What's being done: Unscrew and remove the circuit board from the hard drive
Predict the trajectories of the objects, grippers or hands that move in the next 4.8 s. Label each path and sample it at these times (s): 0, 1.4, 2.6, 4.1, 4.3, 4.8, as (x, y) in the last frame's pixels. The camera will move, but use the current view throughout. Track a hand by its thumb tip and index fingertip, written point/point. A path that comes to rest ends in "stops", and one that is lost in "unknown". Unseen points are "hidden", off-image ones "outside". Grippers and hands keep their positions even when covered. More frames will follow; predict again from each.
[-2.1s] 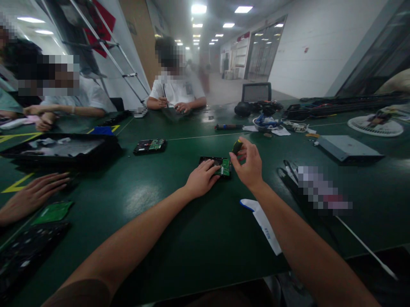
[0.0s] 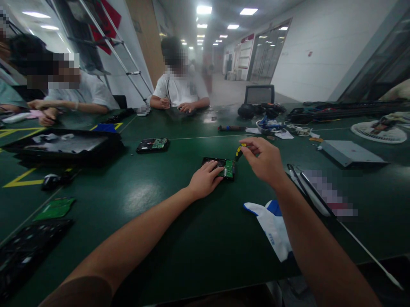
right hand: (244, 147)/(240, 142) (241, 143)/(239, 142) (239, 138)/(236, 141) (235, 140)/(232, 140) (236, 140)/(236, 141) (235, 143)/(233, 143)

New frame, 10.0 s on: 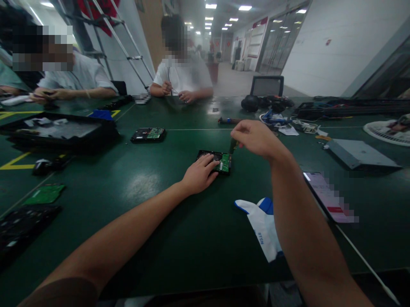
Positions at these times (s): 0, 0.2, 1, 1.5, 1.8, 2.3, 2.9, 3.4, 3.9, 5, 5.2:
right hand: (229, 133)/(233, 137) (226, 131)/(229, 136) (227, 131)/(223, 138) (227, 125)/(227, 136) (225, 123)/(227, 137) (226, 128)/(224, 136) (227, 128)/(226, 137) (225, 125)/(225, 132) (234, 136)/(237, 135) (233, 152)/(242, 133) (234, 152)/(244, 131)

